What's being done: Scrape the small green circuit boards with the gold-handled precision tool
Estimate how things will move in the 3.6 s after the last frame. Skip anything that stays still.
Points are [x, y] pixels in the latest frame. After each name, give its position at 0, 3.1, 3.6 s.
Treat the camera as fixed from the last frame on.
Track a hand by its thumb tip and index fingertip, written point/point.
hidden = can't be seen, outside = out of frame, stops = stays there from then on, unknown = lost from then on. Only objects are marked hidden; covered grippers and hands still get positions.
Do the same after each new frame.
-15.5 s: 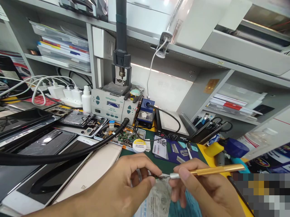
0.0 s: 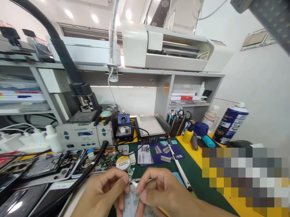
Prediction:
small green circuit board: [131, 177] [133, 200] [138, 196]
left hand: [132, 176]/[129, 190] [131, 188]/[133, 184] [132, 197]/[135, 201]

